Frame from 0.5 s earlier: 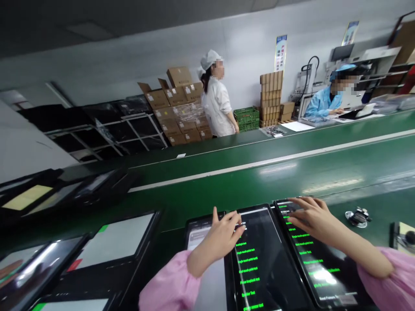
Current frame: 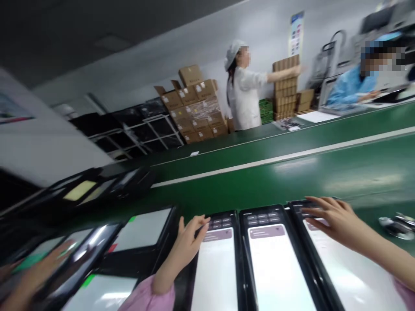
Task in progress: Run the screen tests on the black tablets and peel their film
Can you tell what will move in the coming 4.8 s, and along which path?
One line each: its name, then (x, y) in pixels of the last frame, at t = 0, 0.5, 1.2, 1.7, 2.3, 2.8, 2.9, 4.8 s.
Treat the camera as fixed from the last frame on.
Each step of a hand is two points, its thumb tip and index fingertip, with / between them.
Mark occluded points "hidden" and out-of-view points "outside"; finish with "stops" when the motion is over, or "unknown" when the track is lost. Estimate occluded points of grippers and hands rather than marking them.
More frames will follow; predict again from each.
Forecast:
left hand: (205, 225)/(205, 227) (205, 228)/(208, 230) (201, 230)/(207, 224) (223, 230)/(231, 227) (223, 238)/(234, 228) (255, 229)/(268, 217) (262, 229)/(275, 217) unknown
right hand: (304, 214)/(297, 211) (297, 211)/(290, 207) (253, 227)/(250, 222) (253, 226)/(248, 219) (253, 222)/(249, 216) (338, 201)/(333, 188) (339, 204)/(333, 191) unknown

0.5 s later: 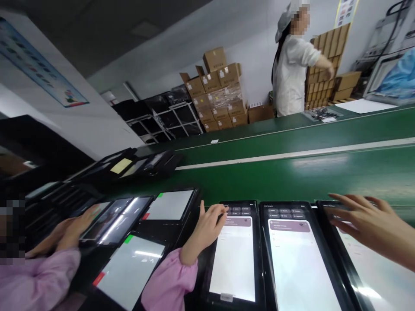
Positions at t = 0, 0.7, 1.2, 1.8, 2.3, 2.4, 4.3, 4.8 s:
black tray of three tablets: (298, 259) (298, 259) (298, 259) (298, 259) (298, 259) (298, 259) hidden (276, 176)
left hand: (223, 213)/(226, 215) (219, 214)/(225, 210) (241, 218)/(249, 217) (240, 226)/(252, 219) (275, 223)/(291, 213) (283, 224)/(299, 216) unknown
right hand: (330, 213)/(318, 208) (272, 220)/(269, 215) (272, 219)/(267, 212) (273, 216)/(268, 210) (389, 210)/(380, 195) (388, 213)/(378, 197) unknown

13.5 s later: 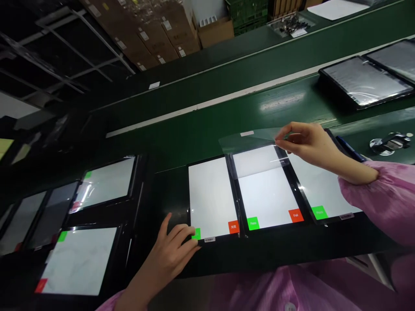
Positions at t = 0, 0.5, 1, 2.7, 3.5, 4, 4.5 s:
clear protective film: (252, 153) (262, 188) stops
clear protective film: (212, 198) (209, 168) (211, 164) (216, 250) (221, 265) (201, 254) (179, 242)
left hand: (193, 240)/(195, 247) (180, 157)/(178, 162) (183, 149)/(179, 154) (200, 279)/(212, 289) (213, 287)/(214, 292) unknown
right hand: (271, 143)/(276, 143) (269, 234)/(265, 224) (252, 216)/(248, 216) (247, 277)/(233, 274) (243, 255)/(235, 254) (241, 266)/(239, 266) (235, 183)/(234, 183)

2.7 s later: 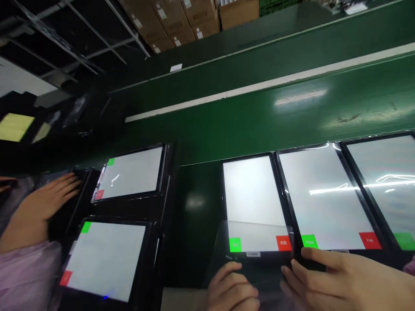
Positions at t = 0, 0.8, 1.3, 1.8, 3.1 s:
clear protective film: (254, 262) (267, 285) (252, 275) (232, 262) (248, 153)
left hand: (246, 300)/(255, 310) outside unknown
right hand: outside/(282, 298) (319, 290)/(290, 277) (304, 297)/(291, 291) (279, 186)/(274, 186) (268, 146)/(272, 150)

